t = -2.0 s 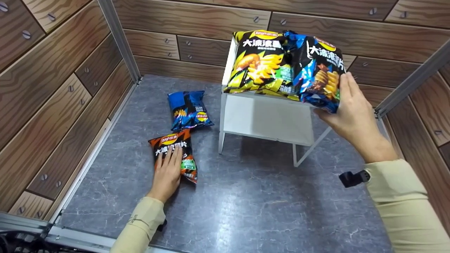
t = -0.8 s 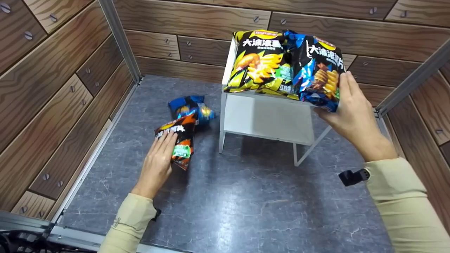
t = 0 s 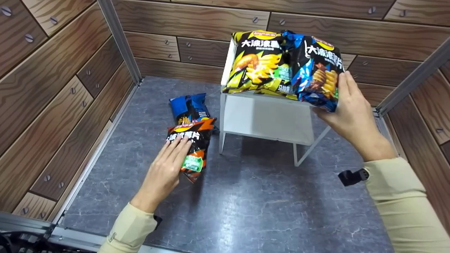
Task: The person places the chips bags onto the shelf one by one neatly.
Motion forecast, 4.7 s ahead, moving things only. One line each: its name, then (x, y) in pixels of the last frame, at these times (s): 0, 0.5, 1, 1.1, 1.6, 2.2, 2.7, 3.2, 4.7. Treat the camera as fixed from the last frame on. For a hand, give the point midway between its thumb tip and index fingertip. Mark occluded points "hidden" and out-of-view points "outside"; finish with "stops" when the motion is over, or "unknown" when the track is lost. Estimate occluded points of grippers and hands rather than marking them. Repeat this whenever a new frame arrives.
orange and black chips bag: (189, 146) (196, 154) (224, 157) (229, 156) (255, 151) (273, 138) (281, 128) (289, 122) (292, 120)
left hand: (187, 155) (192, 163) (221, 162) (226, 161) (249, 155) (279, 140) (295, 135) (305, 134) (297, 134)

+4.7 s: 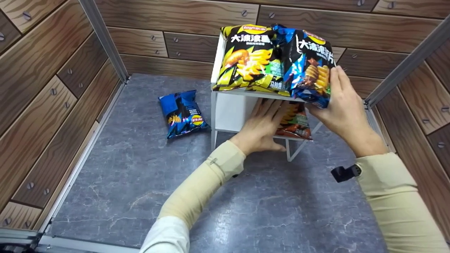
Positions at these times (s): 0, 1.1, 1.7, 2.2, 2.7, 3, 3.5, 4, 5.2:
left hand: (290, 130) (235, 145) (207, 136) (200, 129) (196, 126) (192, 126) (193, 126) (189, 128) (175, 115)

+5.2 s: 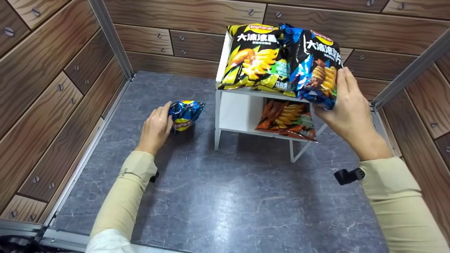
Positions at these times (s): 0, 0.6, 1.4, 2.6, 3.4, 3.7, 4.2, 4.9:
blue and black chips bag: (184, 115) (183, 130) (184, 149) (178, 141) stops
left hand: (179, 113) (177, 115) (176, 130) (189, 120) (204, 148) (202, 147) (198, 146) (188, 143)

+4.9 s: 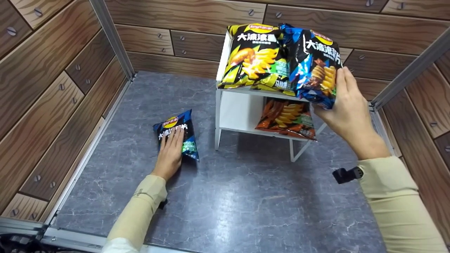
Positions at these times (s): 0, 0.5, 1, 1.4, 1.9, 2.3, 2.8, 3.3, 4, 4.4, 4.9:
blue and black chips bag: (176, 138) (178, 138) (179, 146) (185, 158) (194, 163) (207, 163) (221, 161) (241, 151) (246, 116) (248, 109) (246, 108)
left hand: (188, 143) (183, 144) (178, 154) (180, 165) (188, 168) (202, 167) (217, 165) (231, 153) (251, 121) (257, 108) (256, 106)

